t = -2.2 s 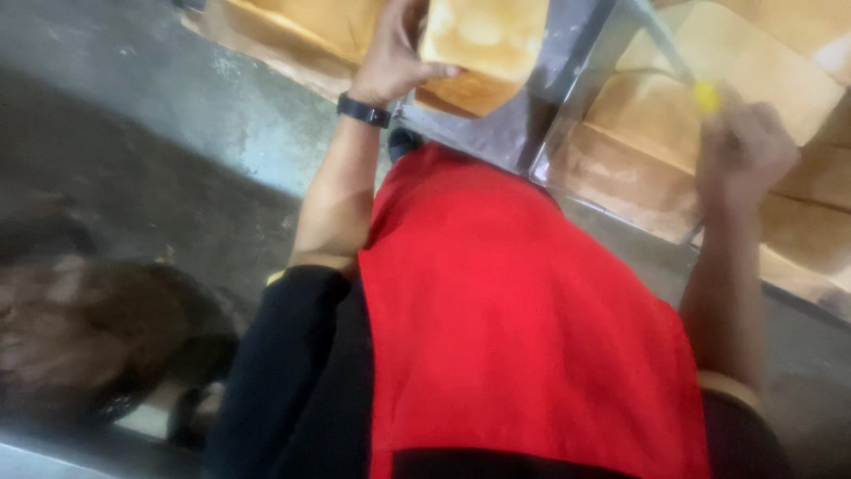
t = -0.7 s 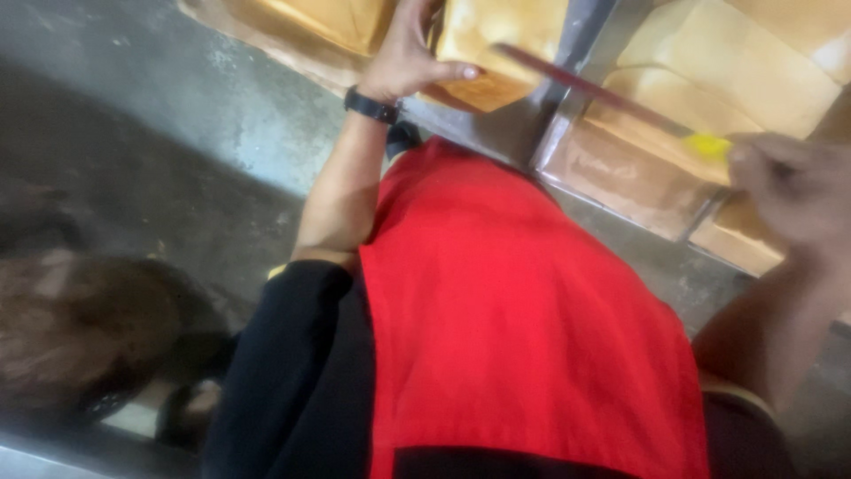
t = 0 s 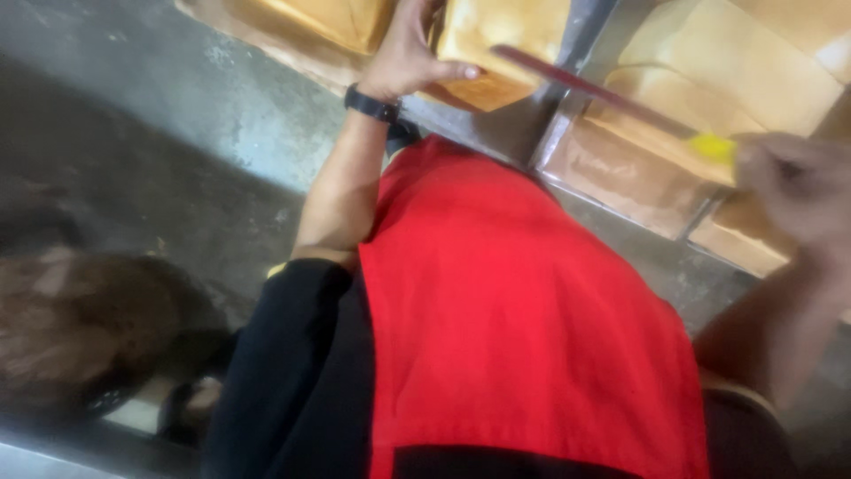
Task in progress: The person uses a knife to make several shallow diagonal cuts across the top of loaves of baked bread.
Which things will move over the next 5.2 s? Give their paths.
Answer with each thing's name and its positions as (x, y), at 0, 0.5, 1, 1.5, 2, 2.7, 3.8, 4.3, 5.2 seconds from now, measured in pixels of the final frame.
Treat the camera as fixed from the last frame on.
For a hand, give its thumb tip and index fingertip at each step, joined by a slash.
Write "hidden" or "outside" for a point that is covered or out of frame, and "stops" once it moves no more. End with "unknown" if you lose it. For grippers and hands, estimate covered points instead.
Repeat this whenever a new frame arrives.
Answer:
long knife with yellow and green handle: (644, 113) (753, 29) (615, 86) outside (490, 65) (546, 79) (557, 79) (566, 89) (590, 12)
golden loaf of bread: (500, 47) (499, 48) (599, 16) (508, 34) (513, 41) (504, 41) (496, 44) (497, 47) (490, 54)
left hand: (477, 78)/outside (477, 74)/outside (482, 39)/outside (494, 95)/outside (495, 98)/outside (485, 89)/outside (476, 91)/outside (476, 88)/outside outside
right hand: (756, 145)/(747, 140) (775, 118)/(762, 125) (661, 55)/(630, 47) (593, 53)/(568, 52) (571, 109)/(578, 73) (635, 119)/(632, 91) (640, 115)/(643, 92) (633, 121)/(642, 99) (569, 96)/(583, 53)

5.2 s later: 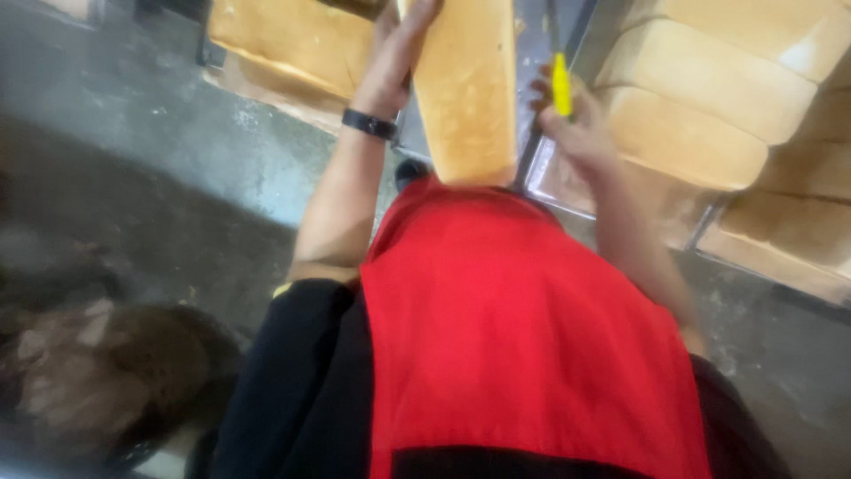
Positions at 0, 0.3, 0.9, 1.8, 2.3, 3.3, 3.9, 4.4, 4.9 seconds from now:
long knife with yellow and green handle: (555, 33) (552, 2) (534, 74) (566, 73) (555, 98) (598, 68) (535, 11) (575, 14) (559, 31)
golden loaf of bread: (465, 80) (478, 77) (425, 81) (424, 89) (425, 82) (426, 81) (449, 84) (416, 86) (420, 89)
left hand: (431, 7)/outside (378, 17)/outside (346, 53)/(417, 19) (350, 60)/(410, 29) (368, 63)/(404, 39) (369, 62)/(408, 37) (396, 62)/(441, 40) (348, 62)/(403, 32) (352, 55)/(409, 33)
right hand: (545, 110)/(555, 71) (537, 89)/(517, 54) (609, 131)/(618, 107) (628, 135)/(638, 107) (586, 143)/(596, 131) (588, 124)/(578, 126) outside (540, 9)/outside (527, 62)/(534, 40)

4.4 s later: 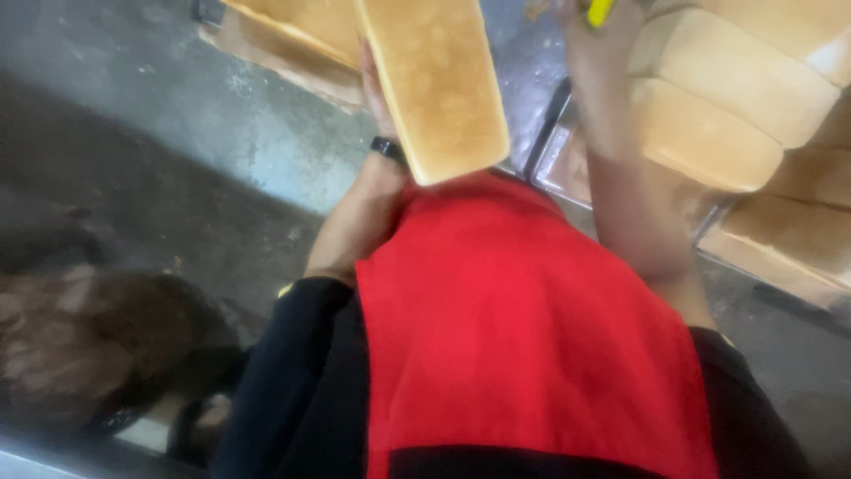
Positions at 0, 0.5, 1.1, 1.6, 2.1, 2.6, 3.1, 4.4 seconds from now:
long knife with yellow and green handle: (601, 9) (582, 25) (580, 26) (579, 27) (520, 55) (534, 58) stops
golden loaf of bread: (433, 77) (431, 84) (536, 86) (501, 91) (475, 68) (738, 125) (677, 186) (773, 152)
golden loaf of bread: (299, 24) (299, 24) (299, 24) (299, 24) (299, 24) (299, 24) (299, 24) outside
left hand: (362, 47)/(421, 17) (366, 39)/(427, 18) (416, 18)/(445, 4) (471, 73)/(452, 17) (390, 73)/(416, 39) (489, 80)/(498, 36) (430, 30)/(442, 51) (392, 71)/(376, 49)
right hand: (565, 1)/outside (546, 56)/(554, 33) (579, 29)/(542, 24) (562, 40)/(527, 34) (524, 76)/(533, 59) (628, 195)/(688, 131) (654, 223)/(674, 181) (487, 45)/outside

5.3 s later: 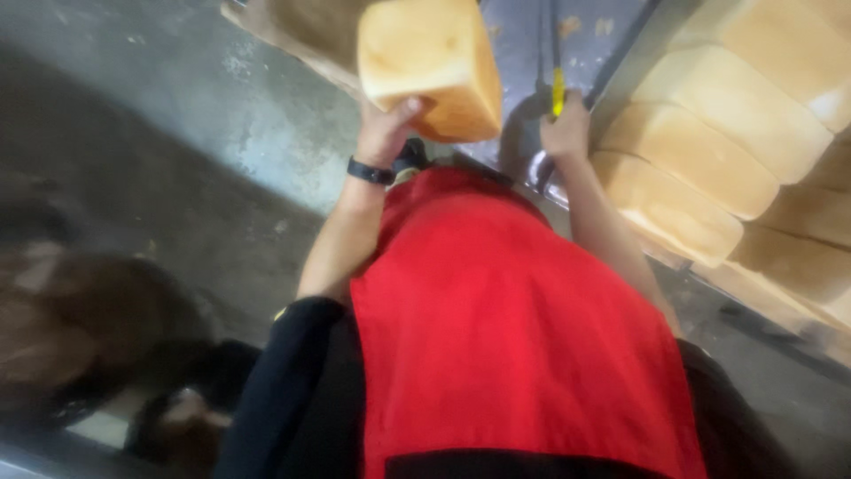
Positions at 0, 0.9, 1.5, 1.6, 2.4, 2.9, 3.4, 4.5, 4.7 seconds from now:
long knife with yellow and green handle: (557, 51) (556, 117) (595, 116) (527, 115) (547, 126) (581, 119) (544, 140) (538, 125) (538, 131)
golden loaf of bread: (429, 67) (428, 79) (495, 96) (500, 93) (498, 97) (497, 98) stops
left hand: (412, 103)/(395, 58) (408, 108)/(393, 53) (477, 129)/(453, 33) (477, 131)/(455, 33) (471, 135)/(452, 37) (464, 134)/(456, 46) (460, 131)/(449, 40) (460, 132)/(445, 35) (458, 130)/(439, 35)
right hand: (547, 115)/(563, 95) (561, 159)/(559, 165) (596, 152)/(603, 126) (590, 157)/(592, 135) (605, 160)/(611, 144) (631, 161)/(630, 149) (597, 160)/(603, 145) (604, 154)/(606, 138) (597, 158)/(602, 139)

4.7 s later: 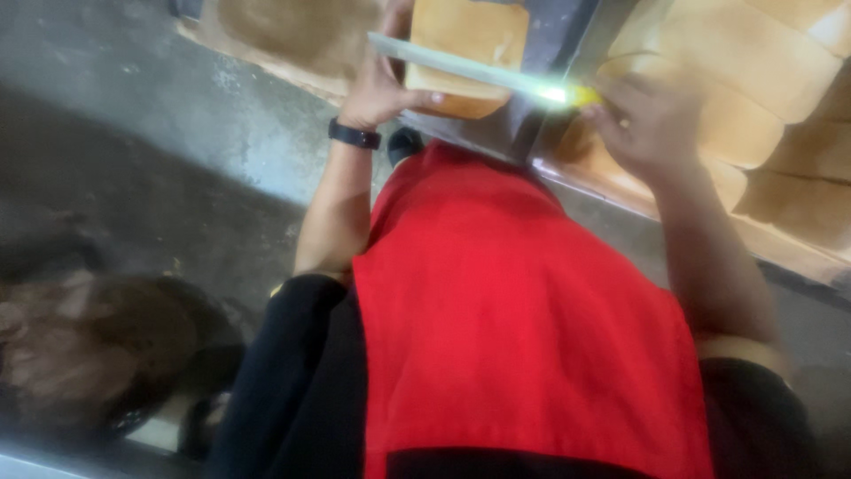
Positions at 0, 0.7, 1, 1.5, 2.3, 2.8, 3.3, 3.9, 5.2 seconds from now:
long knife with yellow and green handle: (515, 80) (654, 30) (551, 48) (542, 49) (616, 17) outside (563, 3) (479, 64) (574, 82)
golden loaf of bread: (465, 56) (448, 54) (464, 57) (466, 60) (482, 45) (509, 44) (460, 56) (494, 52) (472, 46)
left hand: (444, 100)/outside (432, 89)/(396, 0) (444, 104)/(425, 5) (444, 106)/(424, 9) (406, 77)/(407, 3) (459, 105)/(407, 8) (460, 108)/(430, 4) (493, 105)/(456, 5) (463, 83)/outside
right hand: (592, 108)/(595, 86) (691, 84)/(695, 64) (618, 89)/(618, 79) (626, 93)/(626, 73) (592, 68)/(572, 71) (620, 36)/(623, 26) (581, 50)/(565, 38) (565, 108)/(573, 75) (650, 124)/(654, 101)

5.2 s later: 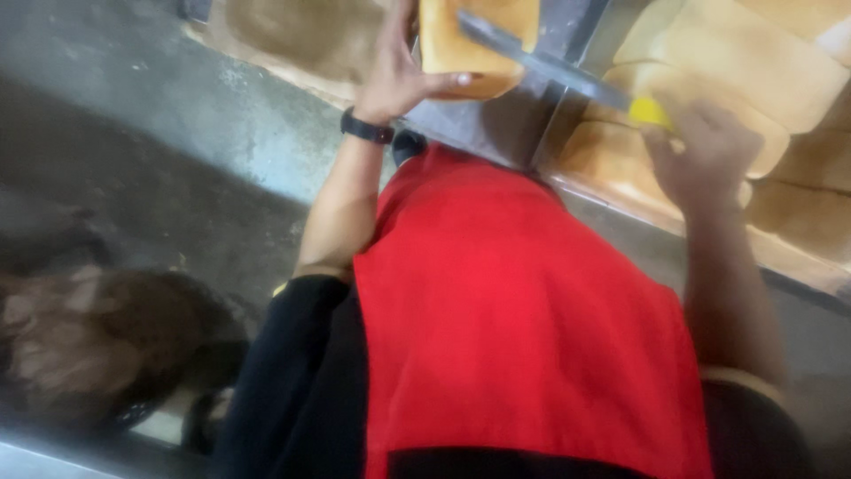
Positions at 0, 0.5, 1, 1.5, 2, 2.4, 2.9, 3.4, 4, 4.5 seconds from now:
long knife with yellow and green handle: (580, 81) (537, 79) (531, 74) (560, 61) (607, 66) (629, 30) outside outside outside (544, 84)
golden loaf of bread: (479, 44) (489, 42) (485, 40) (472, 35) (475, 34) (466, 25) (517, 13) (517, 19) (480, 56) (447, 62)
left hand: (469, 80)/outside (473, 80)/outside (465, 78)/outside (456, 62)/outside (462, 57)/outside (457, 44)/outside (502, 75)/outside (500, 66)/outside (390, 1)/outside (366, 8)/outside
right hand: (655, 124)/(660, 101) (615, 108)/(622, 84) (605, 100)/(612, 81) (637, 93)/(638, 69) (679, 104)/(683, 80) (690, 83)/(696, 51) (599, 22)/(595, 7) (673, 64)/(673, 85) (560, 54)/(556, 26) (606, 133)/(616, 104)

